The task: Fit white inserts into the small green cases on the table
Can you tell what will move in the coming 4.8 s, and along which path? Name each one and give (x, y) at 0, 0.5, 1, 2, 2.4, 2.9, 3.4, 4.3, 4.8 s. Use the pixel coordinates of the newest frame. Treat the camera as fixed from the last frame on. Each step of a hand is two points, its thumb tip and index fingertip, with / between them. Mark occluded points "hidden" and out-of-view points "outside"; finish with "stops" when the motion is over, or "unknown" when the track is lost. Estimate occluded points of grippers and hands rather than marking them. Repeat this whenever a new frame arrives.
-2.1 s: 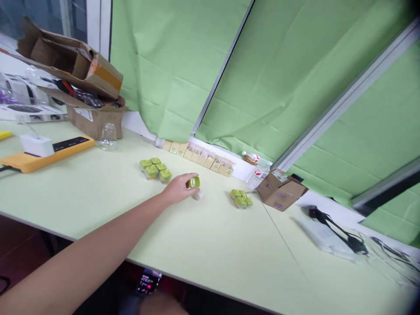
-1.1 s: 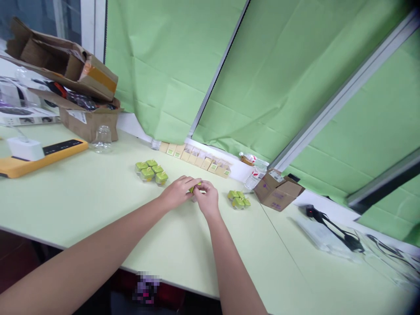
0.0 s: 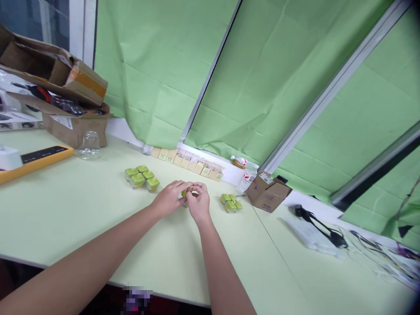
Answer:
small green case: (186, 192) (178, 184) (182, 188) (185, 190) (182, 191) (183, 190) (183, 190) (186, 193) (186, 194)
left hand: (187, 196)/(195, 184) (181, 189)/(183, 176) (182, 192)/(188, 181) (181, 193)/(192, 186) (182, 193)/(192, 184) (185, 193)/(191, 183) (185, 194)/(191, 184) (185, 198)/(193, 191) (187, 198)/(194, 191)
right hand: (189, 191)/(187, 191) (200, 186)/(200, 188) (192, 188)/(193, 185) (185, 191)/(181, 195) (185, 192)/(179, 190) (188, 188)/(187, 186) (187, 189)/(186, 187) (186, 191)/(185, 190) (186, 192)/(186, 192)

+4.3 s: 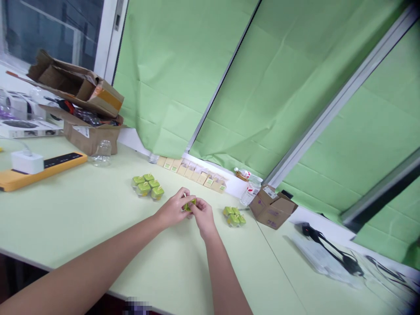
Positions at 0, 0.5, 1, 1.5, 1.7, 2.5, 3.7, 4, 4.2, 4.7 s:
small green case: (190, 205) (189, 205) (192, 204) (185, 204) (182, 201) (183, 199) (183, 205) (183, 208) stops
white insert: (190, 214) (190, 214) (190, 214) (190, 214) (190, 214) (195, 200) (193, 203) (188, 205) (186, 206) (184, 207)
left hand: (188, 209)/(196, 202) (190, 210)/(197, 203) (191, 210)/(196, 196) (189, 207)/(191, 203) (188, 203)/(188, 198) (185, 201)/(187, 195) (184, 206)/(188, 201) (185, 208)/(187, 203) stops
right hand: (189, 202)/(189, 201) (189, 203)/(189, 203) (192, 202)/(194, 203) (189, 202)/(187, 206) (193, 207)/(193, 210) (198, 201)/(200, 197) (192, 206)/(196, 200) (186, 209)/(188, 200) (185, 211)/(186, 200) (184, 211)/(185, 202)

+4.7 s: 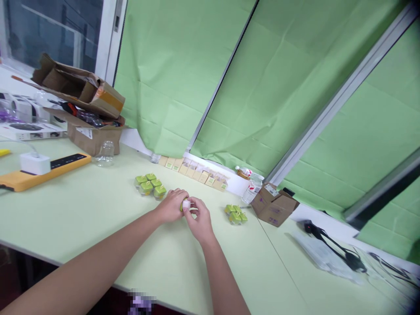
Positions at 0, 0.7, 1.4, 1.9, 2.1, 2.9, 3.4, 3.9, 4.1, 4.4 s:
small green case: (183, 207) (182, 207) (186, 203) (186, 204) (188, 207) (195, 203) (208, 201) (204, 202) (197, 204) (192, 206)
white insert: (186, 205) (186, 205) (189, 201) (189, 203) (191, 204) (191, 204) (205, 200) (200, 203) hidden hidden
left hand: (185, 208)/(188, 203) (183, 208)/(187, 204) (193, 206)/(193, 201) (195, 207)/(195, 202) (195, 208)/(196, 203) (198, 211)/(199, 190) (192, 193)/(195, 187) (182, 216)/(191, 197) (186, 218)/(193, 202) (186, 219)/(194, 207)
right hand: (186, 208)/(187, 200) (186, 209)/(186, 201) (196, 201)/(192, 204) (194, 202)/(191, 204) (197, 201)/(193, 205) (199, 201)/(195, 201) (215, 200)/(210, 201) (211, 200)/(206, 202) (205, 200)/(201, 203) (200, 202)/(195, 202)

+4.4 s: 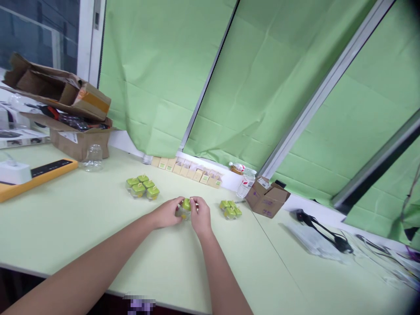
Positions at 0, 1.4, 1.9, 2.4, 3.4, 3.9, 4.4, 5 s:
small green case: (186, 205) (186, 212) (185, 211) (185, 210) (225, 218) (240, 220) stops
small green case: (152, 192) (152, 192) (152, 192) (152, 192) (152, 192) (152, 192) (164, 198) (179, 205)
clear plastic case cover: (183, 214) (185, 217) (185, 216) (184, 215) (224, 222) (239, 225) stops
left hand: (181, 218)/(188, 206) (188, 212)/(188, 208) (187, 212)/(187, 207) (187, 212)/(187, 207) (185, 212)/(184, 211) (185, 214)/(184, 213) (169, 192)/(175, 189) (178, 205)/(184, 196)

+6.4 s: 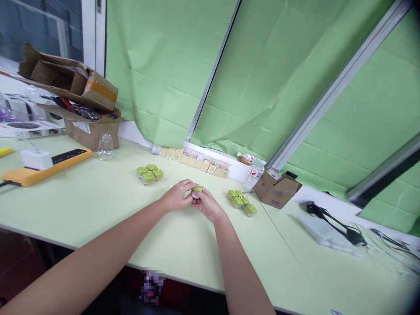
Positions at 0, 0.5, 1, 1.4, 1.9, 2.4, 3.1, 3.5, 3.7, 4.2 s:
small green case: (197, 189) (198, 189) (193, 198) (190, 191) (190, 188) (190, 187) (187, 186) (188, 187) (189, 188) (194, 190)
white insert: (195, 195) (197, 196) (196, 201) (197, 199) (182, 235) (148, 312) (202, 191) (198, 198) stops
left hand: (191, 195)/(202, 188) (192, 196)/(203, 187) (193, 201)/(205, 191) (191, 197)/(196, 188) (191, 195)/(195, 185) (192, 194)/(195, 182) (191, 192)/(191, 181) (192, 194)/(193, 183) (193, 194)/(196, 184) (190, 191)/(193, 193)
right hand: (193, 193)/(193, 191) (196, 193)/(194, 190) (194, 196)/(194, 194) (201, 193)/(197, 194) (130, 296)/(131, 302) outside (200, 192)/(200, 191) (203, 186)/(200, 185) (194, 189)/(190, 187) (196, 188)/(195, 188)

